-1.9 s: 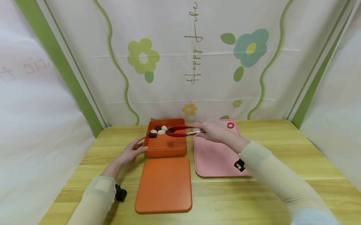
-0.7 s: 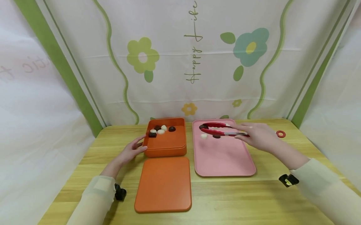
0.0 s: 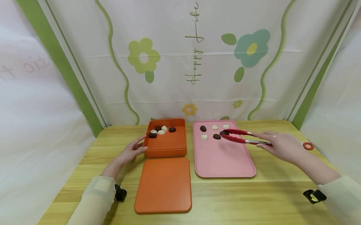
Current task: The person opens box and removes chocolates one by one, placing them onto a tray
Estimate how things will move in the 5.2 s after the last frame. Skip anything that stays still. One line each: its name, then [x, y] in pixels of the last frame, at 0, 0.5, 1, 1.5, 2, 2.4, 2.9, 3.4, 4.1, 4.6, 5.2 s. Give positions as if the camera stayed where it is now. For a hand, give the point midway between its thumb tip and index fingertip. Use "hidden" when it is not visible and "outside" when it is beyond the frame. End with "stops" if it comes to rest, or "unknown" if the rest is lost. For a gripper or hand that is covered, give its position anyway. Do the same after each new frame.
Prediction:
red and steel tongs: [258, 139] [262, 139] [260, 139] [259, 138] [254, 135] [242, 132] [226, 131] [216, 129] [200, 128] [193, 126] [190, 126]
right hand: [256, 142] [260, 143] [257, 141] [256, 142] [251, 138] [239, 134] [224, 133] [212, 131] [195, 131] [188, 129] [186, 129]

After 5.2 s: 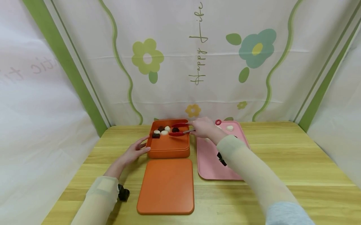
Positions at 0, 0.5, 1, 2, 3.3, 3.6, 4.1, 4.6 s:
red and steel tongs: [193, 127] [194, 126] [194, 127] [195, 128] [234, 139] [239, 147] [242, 150] [241, 151]
dark round chocolate: [175, 130] [175, 130] [174, 130] [170, 130] [200, 136] [205, 144] [209, 148] [209, 149]
right hand: [189, 130] [189, 129] [189, 130] [189, 130] [230, 143] [235, 150] [238, 153] [238, 154]

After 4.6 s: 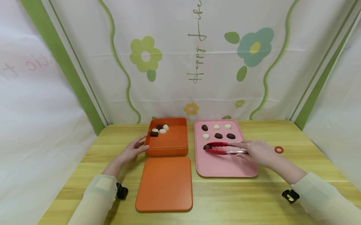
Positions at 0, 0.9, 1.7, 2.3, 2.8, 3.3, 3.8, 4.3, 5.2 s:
red and steel tongs: [239, 149] [232, 134] [198, 128] [188, 128] [185, 128] [183, 129] [183, 130] [187, 127] [209, 127]
white oval chocolate: [162, 131] [162, 131] [162, 131] [162, 131] [162, 131] [162, 131] [162, 132] [162, 131] [178, 126]
right hand: [236, 152] [227, 137] [193, 130] [183, 131] [180, 131] [179, 132] [178, 132] [181, 131] [204, 129]

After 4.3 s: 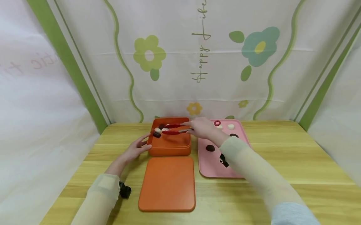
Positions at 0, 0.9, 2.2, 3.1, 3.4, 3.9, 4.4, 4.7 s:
red and steel tongs: [190, 127] [212, 127] [258, 149] [259, 152] [259, 152] [257, 147] [235, 136] [218, 130]
white oval chocolate: [165, 130] [181, 125] [221, 142] [224, 147] stops
right hand: [184, 130] [207, 129] [255, 152] [255, 155] [255, 155] [253, 150] [230, 139] [213, 133]

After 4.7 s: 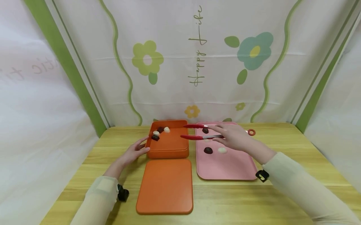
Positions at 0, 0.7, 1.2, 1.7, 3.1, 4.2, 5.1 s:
red and steel tongs: [215, 132] [193, 130] [185, 133] [180, 135] [183, 131] [220, 132] [259, 149]
dark square chocolate: [155, 137] [155, 137] [155, 137] [155, 137] [157, 132] [184, 129] [219, 139]
right hand: [210, 135] [188, 133] [180, 136] [175, 137] [180, 133] [218, 135] [257, 152]

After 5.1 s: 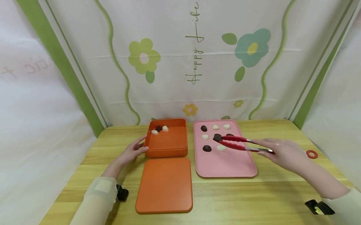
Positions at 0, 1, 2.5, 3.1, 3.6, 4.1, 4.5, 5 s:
red and steel tongs: [257, 146] [274, 152] [244, 138] [215, 129] [195, 128] [188, 125] [186, 126] [185, 126]
dark square chocolate: [217, 137] [234, 143] [235, 148] stops
right hand: [255, 149] [273, 155] [241, 141] [211, 132] [190, 130] [183, 128] [182, 128] [181, 129]

